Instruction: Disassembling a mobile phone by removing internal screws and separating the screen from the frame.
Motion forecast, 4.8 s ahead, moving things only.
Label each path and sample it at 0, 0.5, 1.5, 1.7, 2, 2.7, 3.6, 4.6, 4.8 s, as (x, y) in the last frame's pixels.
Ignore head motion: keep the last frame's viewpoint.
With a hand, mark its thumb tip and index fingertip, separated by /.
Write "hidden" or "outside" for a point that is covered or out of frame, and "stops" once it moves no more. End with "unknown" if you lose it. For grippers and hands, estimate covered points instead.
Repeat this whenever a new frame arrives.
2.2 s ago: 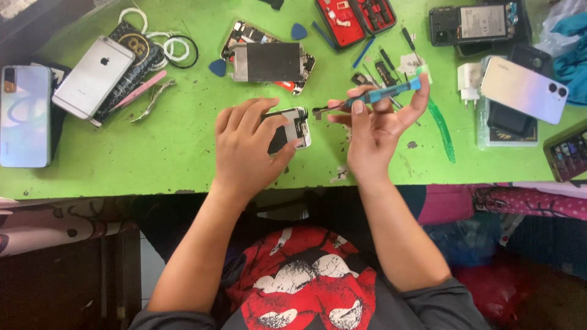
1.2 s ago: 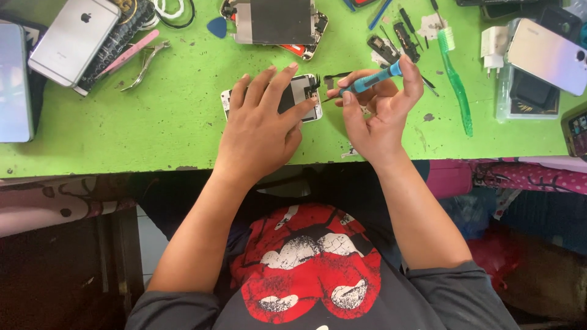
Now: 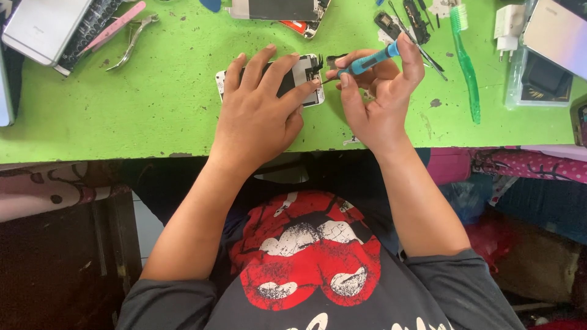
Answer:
white-framed phone screen assembly: (271, 84) (270, 84) (270, 85) (270, 84) (269, 82) (270, 81) (276, 80) (279, 71) (290, 69)
blue precision screwdriver: (361, 64) (360, 64) (329, 78) (336, 66) (339, 68) (338, 72) (342, 79) (353, 34) (354, 28)
left hand: (296, 103)/(313, 85) (296, 102)/(313, 84) (297, 108)/(312, 88) (293, 106)/(312, 88) (293, 106)/(312, 87) (294, 106)/(313, 86) (302, 99)/(302, 37) (286, 34)/outside (305, 21)/outside
right hand: (346, 75)/(396, 43) (344, 76)/(392, 42) (323, 67)/(378, 66) (333, 63)/(361, 62) (336, 70)/(358, 62) (341, 79)/(364, 66) (347, 85)/(354, 67) (370, 50)/(373, 38) (362, 48)/(379, 31)

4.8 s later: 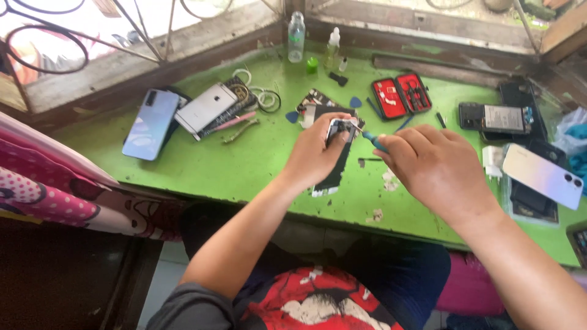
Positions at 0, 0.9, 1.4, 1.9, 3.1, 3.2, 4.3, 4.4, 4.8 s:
white-framed phone screen assembly: (333, 158) (334, 148) (336, 149) (336, 152) (334, 163) (335, 167) (319, 178) stops
blue precision screwdriver: (373, 139) (370, 136) (375, 139) (375, 142) (384, 145) (386, 151) (392, 165) stops
left hand: (347, 133)/(350, 119) (344, 123)/(343, 114) (346, 126)/(345, 116) (343, 128)/(342, 119) (348, 136)/(348, 131) (350, 139)/(351, 135) (320, 143)/(319, 137) (318, 142)/(317, 137) (310, 137)/(312, 134)
right hand: (378, 150)/(387, 143) (377, 142)/(387, 142) (378, 146)/(390, 144) (377, 145)/(387, 143) (379, 152)/(394, 146) (378, 157)/(404, 160) (392, 170)/(397, 164) stops

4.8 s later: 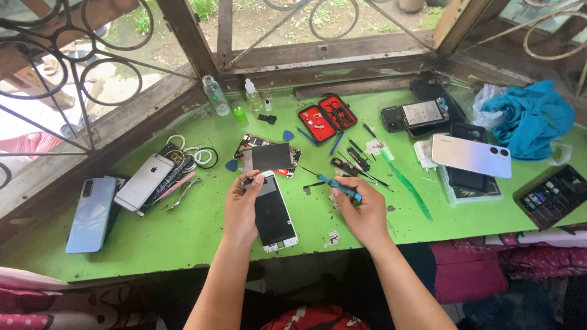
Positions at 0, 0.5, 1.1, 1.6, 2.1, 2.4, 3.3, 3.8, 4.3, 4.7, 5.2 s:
white-framed phone screen assembly: (271, 212) (265, 206) (270, 199) (268, 202) (231, 141) (241, 75) (236, 90) (273, 133) (272, 131) (270, 140) (269, 145)
blue precision screwdriver: (333, 183) (332, 186) (337, 177) (335, 181) (299, 243) (278, 287) (310, 189) (314, 119) (314, 117) (312, 125) (312, 128)
left hand: (255, 178)/(256, 175) (246, 178)/(248, 181) (252, 168)/(253, 174) (251, 170)/(249, 175) (188, 99)/(207, 97) (198, 19)/(216, 23) (197, 48)/(204, 50) (267, 112)/(267, 91) (270, 112)/(274, 90) (276, 118)/(281, 99) (278, 125)/(287, 105)
right hand: (336, 189)/(337, 181) (334, 191)/(335, 182) (340, 186)/(341, 177) (337, 190)/(338, 180) (309, 249)/(296, 232) (273, 283)/(267, 279) (302, 192)/(294, 187) (306, 124)/(313, 113) (312, 122)/(316, 112) (308, 129)/(313, 122) (307, 132)/(312, 124)

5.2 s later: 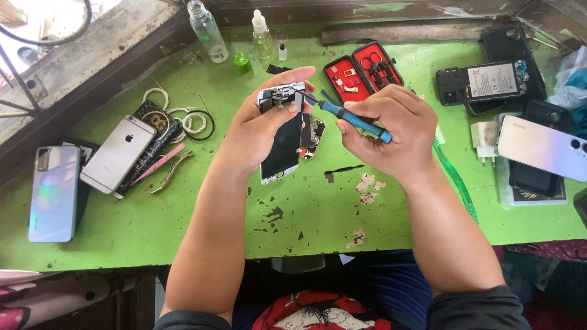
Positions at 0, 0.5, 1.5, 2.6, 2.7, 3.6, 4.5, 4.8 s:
white-framed phone screen assembly: (283, 134) (280, 135) (275, 147) (272, 150) (272, 153) (286, 199) (283, 189) (280, 190)
blue precision screwdriver: (347, 116) (346, 114) (350, 118) (344, 124) (355, 123) (390, 174) (360, 180) (355, 180)
left hand: (296, 105)/(313, 74) (292, 109)/(311, 77) (291, 125)/(310, 94) (289, 125)/(304, 106) (289, 132)/(301, 111) (304, 191)/(314, 159) (313, 201)/(323, 171) (310, 203)/(321, 177)
right hand: (339, 120)/(349, 111) (339, 119)/(349, 110) (340, 122)/(347, 107) (341, 129)/(348, 120) (349, 128)/(352, 120) (380, 178)/(403, 155) (348, 185)/(395, 164) (346, 186)/(386, 163)

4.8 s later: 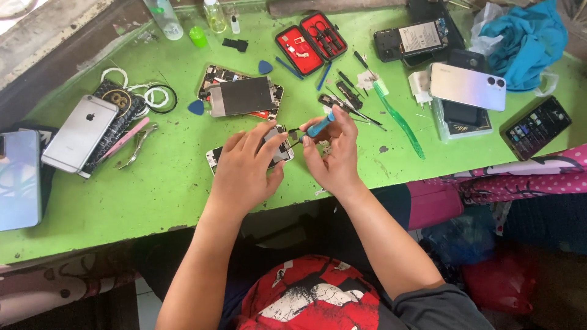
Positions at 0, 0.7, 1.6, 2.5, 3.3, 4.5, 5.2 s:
blue precision screwdriver: (315, 129) (310, 133) (309, 133) (310, 132) (303, 132) (278, 137) (286, 136)
left hand: (279, 162)/(285, 135) (280, 161)/(281, 149) (275, 164)/(284, 154) (277, 164)/(275, 149) (276, 165)/(281, 151) stops
right hand: (308, 139)/(338, 106) (304, 143)/(326, 111) (303, 143)/(324, 110) (304, 137)/(327, 111) (302, 136)/(322, 111) (290, 141)/(284, 117) (287, 137)/(285, 117)

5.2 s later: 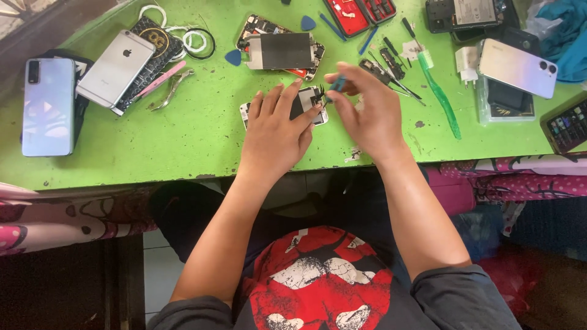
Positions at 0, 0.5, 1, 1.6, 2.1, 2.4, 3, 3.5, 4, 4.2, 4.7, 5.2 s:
white-framed phone screen assembly: (284, 110) (293, 109) (291, 112) (291, 112) (293, 111) (288, 103) (271, 100) (243, 113) (250, 111) (251, 111) (259, 107) (258, 110)
blue precision screwdriver: (337, 86) (421, 101) (422, 96) (397, 97) (377, 102) (374, 104) (371, 105) (394, 113) hidden hidden hidden hidden
dark metal screen backplate: (281, 51) (281, 51) (281, 51) (281, 51) (281, 51) (281, 51) (281, 51) (281, 51) (277, 44) (282, 32) (293, 49) (318, 58)
left hand: (308, 124)/(317, 109) (321, 115)/(312, 93) (340, 42)/(346, 22) (317, 2)/(304, 16) (290, 131)/(292, 91) (288, 126)/(294, 79) (269, 99)/(259, 81) (232, 107)/(229, 84) (231, 96)/(230, 84) (217, 97)/(238, 82) (201, 105)/(219, 65) (199, 106)/(223, 65)
right hand: (332, 92)/(334, 69) (425, 97)/(454, 80) (412, 101)/(441, 92) (386, 109)/(408, 112) (376, 111)/(386, 110) (373, 113)/(383, 111) (372, 111)/(377, 113) (299, 87)/(301, 64) (277, 68)/(269, 15) (282, 60)/(283, 9) (310, 43)/(288, 65) (343, 70)/(312, 57)

